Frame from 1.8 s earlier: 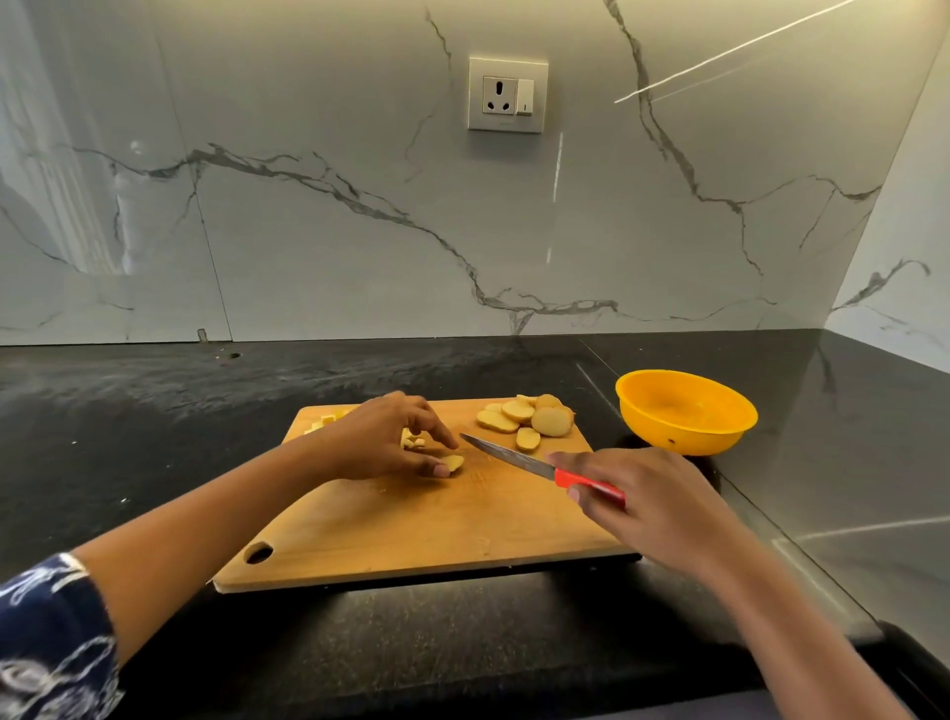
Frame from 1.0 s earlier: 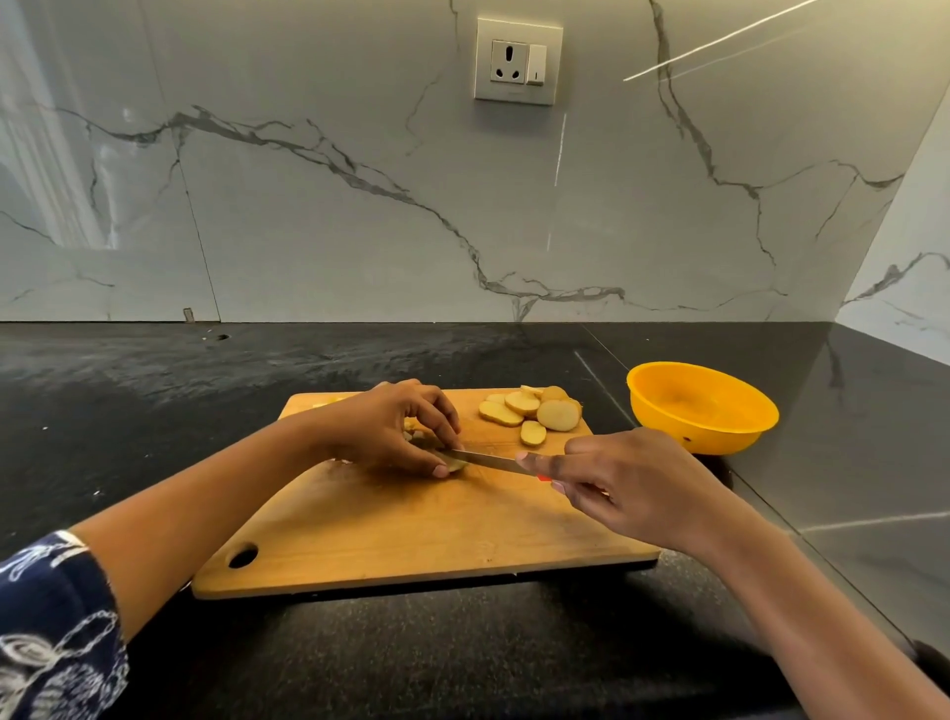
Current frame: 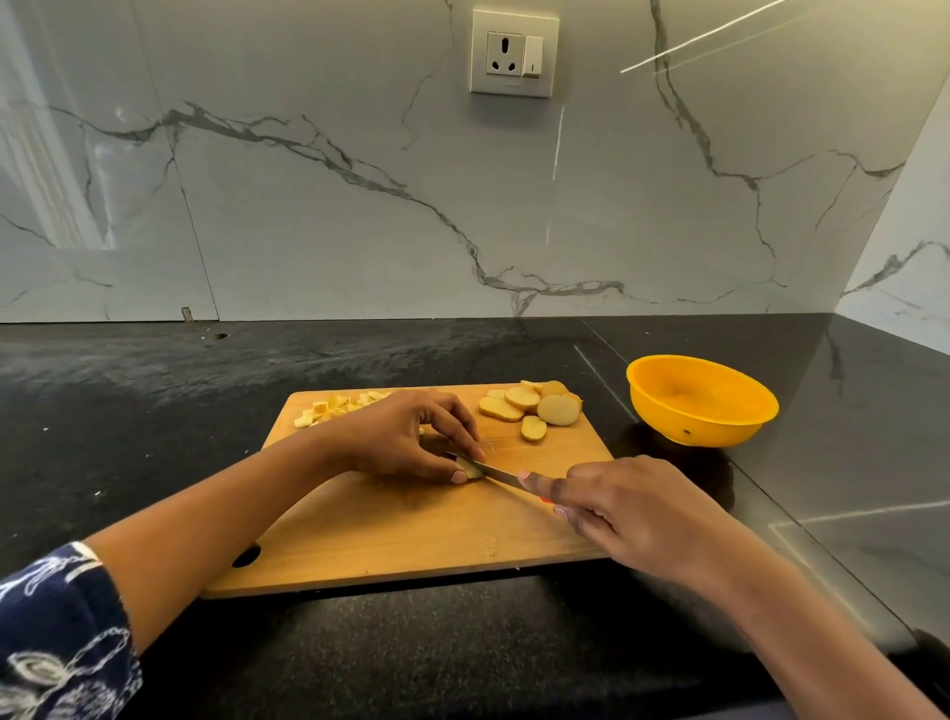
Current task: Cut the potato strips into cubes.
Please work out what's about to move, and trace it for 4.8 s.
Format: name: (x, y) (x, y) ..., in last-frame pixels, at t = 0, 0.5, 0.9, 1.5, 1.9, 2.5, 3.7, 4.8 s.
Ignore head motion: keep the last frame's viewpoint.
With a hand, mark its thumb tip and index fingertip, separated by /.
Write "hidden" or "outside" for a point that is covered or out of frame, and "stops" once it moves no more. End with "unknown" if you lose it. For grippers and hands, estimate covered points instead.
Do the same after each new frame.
red-handled knife: (517, 482) (584, 510) (549, 430) (525, 430) (540, 426) (544, 426) (477, 494) (453, 502)
small cut potato piece: (466, 471) (469, 467) (447, 456) (440, 448) stops
left hand: (473, 474)/(490, 457) (475, 476)/(489, 461) (455, 463)/(461, 443) (450, 444)/(447, 433) (444, 441)/(445, 438) (451, 422)/(450, 423) (424, 452)/(419, 439) (420, 451)/(418, 446)
right hand: (545, 497)/(503, 455) (629, 538)/(577, 509) (561, 432)/(533, 398) (537, 438)/(524, 395) (549, 436)/(539, 394) (554, 433)/(545, 390) (489, 506)/(471, 433) (469, 526)/(440, 455)

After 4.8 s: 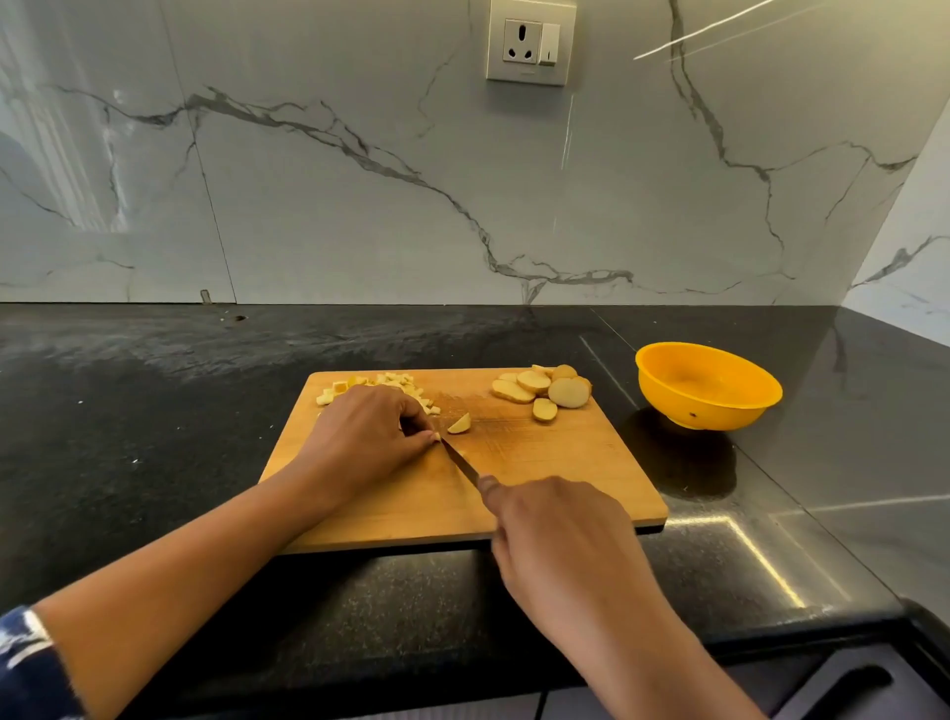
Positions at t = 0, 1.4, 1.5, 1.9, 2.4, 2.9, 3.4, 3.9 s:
red-handled knife: (472, 474) (495, 430) (494, 432) (551, 407) (557, 401) (547, 405) (542, 415) (547, 432)
tiny potato cube: hidden (464, 361) (464, 361) (464, 361) (468, 357) (399, 391) hidden hidden
left hand: (437, 428)/(435, 424) (429, 427)/(438, 373) (424, 404)/(417, 366) (442, 347)/(458, 328) (456, 363)/(461, 360) (390, 396)/(406, 391) (472, 422)/(470, 411) (467, 414)/(471, 393)
right hand: (487, 495)/(459, 430) (537, 484)/(507, 437) (535, 488)/(505, 439) (562, 413)/(542, 370) (568, 406)/(557, 365) (559, 416)/(549, 378) (555, 422)/(548, 381) (553, 442)/(544, 388)

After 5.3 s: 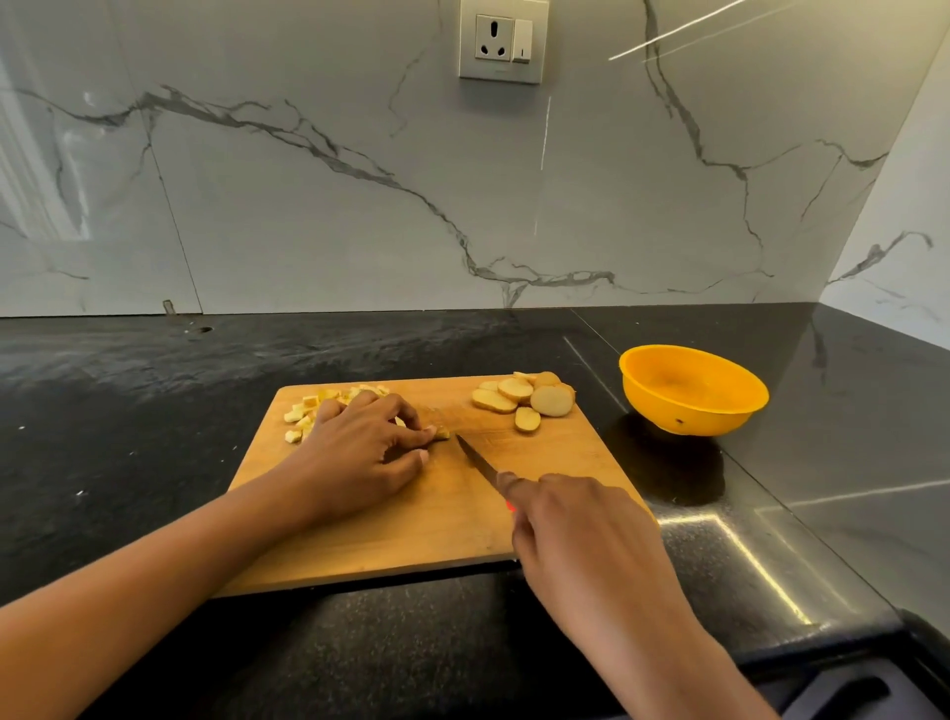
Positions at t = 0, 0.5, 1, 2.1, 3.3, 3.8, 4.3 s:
red-handled knife: (491, 475) (464, 450) (483, 452) (505, 473) (536, 390) (553, 384) (568, 374)
large oval potato slice: (491, 399) (491, 399) (491, 399) (491, 399) (491, 399) (491, 399) (475, 410)
left hand: (434, 444)/(447, 427) (433, 444)/(450, 427) (442, 444)/(455, 419) (432, 439)/(446, 403) (376, 403)/(382, 393) (452, 387)/(460, 366) (476, 415)/(487, 386)
right hand: (499, 480)/(478, 417) (475, 485)/(456, 424) (484, 452)/(459, 404) (527, 484)/(482, 444) (544, 413)/(536, 362) (555, 404)/(556, 354) (570, 395)/(574, 344)

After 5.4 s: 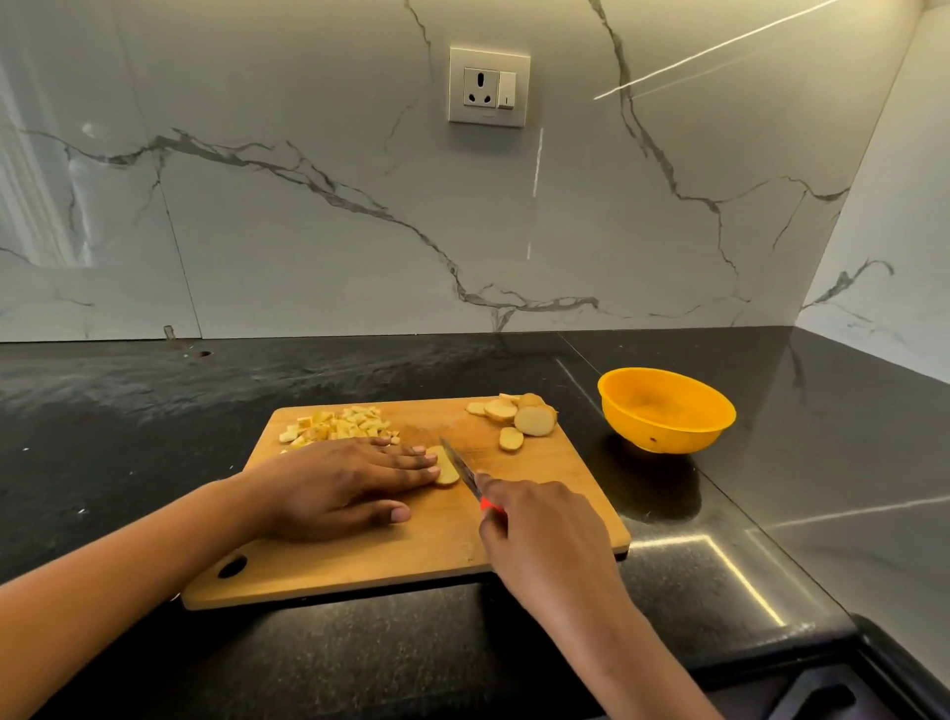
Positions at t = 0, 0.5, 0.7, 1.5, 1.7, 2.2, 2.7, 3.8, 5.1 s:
red-handled knife: (472, 482) (459, 469) (479, 502) (456, 483) (449, 471) (440, 465) (488, 519) (510, 421) (496, 449)
left hand: (408, 506)/(446, 466) (411, 501)/(447, 463) (413, 507)/(447, 464) (408, 503)/(440, 464) (406, 506)/(442, 464) (407, 505)/(440, 464) (410, 501)/(441, 465) (472, 490)/(489, 439) (444, 469)/(421, 432)
right hand: (472, 489)/(464, 438) (458, 476)/(447, 441) (486, 518)/(467, 463) (456, 492)/(446, 441) (444, 494)/(438, 442) (448, 487)/(439, 454) (492, 533)/(472, 468) (511, 429)/(514, 387) (499, 458)/(490, 417)

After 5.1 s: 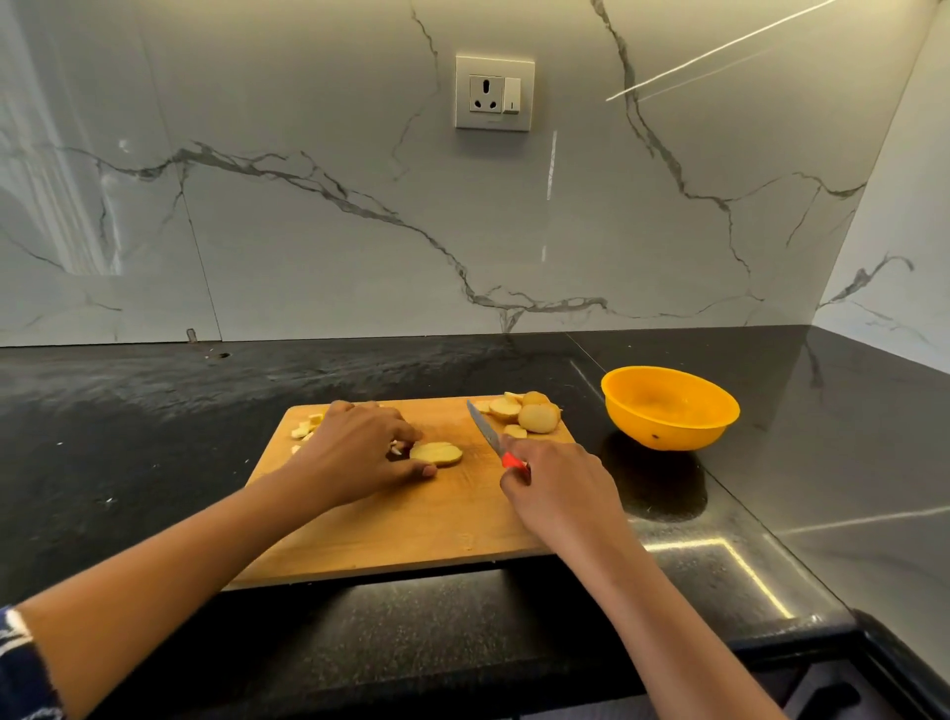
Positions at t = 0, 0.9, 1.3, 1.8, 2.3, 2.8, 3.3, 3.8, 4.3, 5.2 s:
red-handled knife: (497, 444) (480, 476) (476, 471) (462, 463) (482, 492) (460, 470) (465, 491) (447, 473) (454, 498) (422, 459)
left hand: (447, 464)/(427, 428) (437, 455)/(437, 423) (442, 454)/(444, 432) (442, 454)/(442, 436) (439, 452)/(439, 425) (428, 456)/(428, 436) (429, 453)/(429, 436) (425, 449)/(423, 431) (423, 451)/(423, 431) (406, 477)/(427, 457)
right hand: (499, 453)/(492, 413) (476, 478)/(466, 434) (478, 476)/(465, 428) (459, 472)/(451, 434) (480, 499)/(465, 448) (456, 478)/(448, 433) (467, 507)/(454, 466) (439, 483)/(434, 439) (451, 513)/(439, 462) (423, 487)/(419, 462)

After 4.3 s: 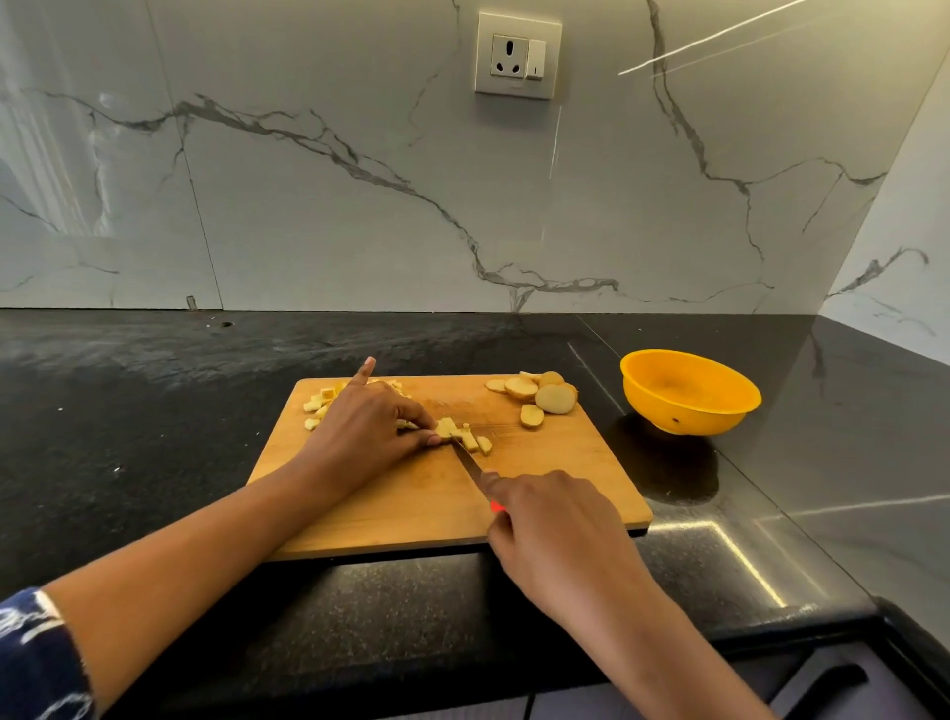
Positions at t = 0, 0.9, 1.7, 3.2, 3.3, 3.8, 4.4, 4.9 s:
red-handled knife: (478, 477) (443, 437) (507, 375) (551, 373) (554, 372) (562, 367) (546, 384) (513, 440)
small round potato slice: (496, 384) (496, 384) (496, 384) (496, 384) (496, 384) (498, 382) (447, 455) (453, 455)
left hand: (442, 428)/(440, 408) (430, 454)/(445, 434) (430, 414)/(446, 406) (450, 373)/(464, 353) (478, 381)/(487, 354) (496, 389)/(502, 376) (452, 428)/(468, 430) (420, 516)/(459, 467)
right hand: (476, 492)/(462, 440) (444, 465)/(439, 440) (512, 390)/(509, 348) (552, 378)/(560, 343) (552, 379)/(563, 342) (563, 372)/(571, 336) (545, 388)/(552, 350) (513, 451)/(506, 400)

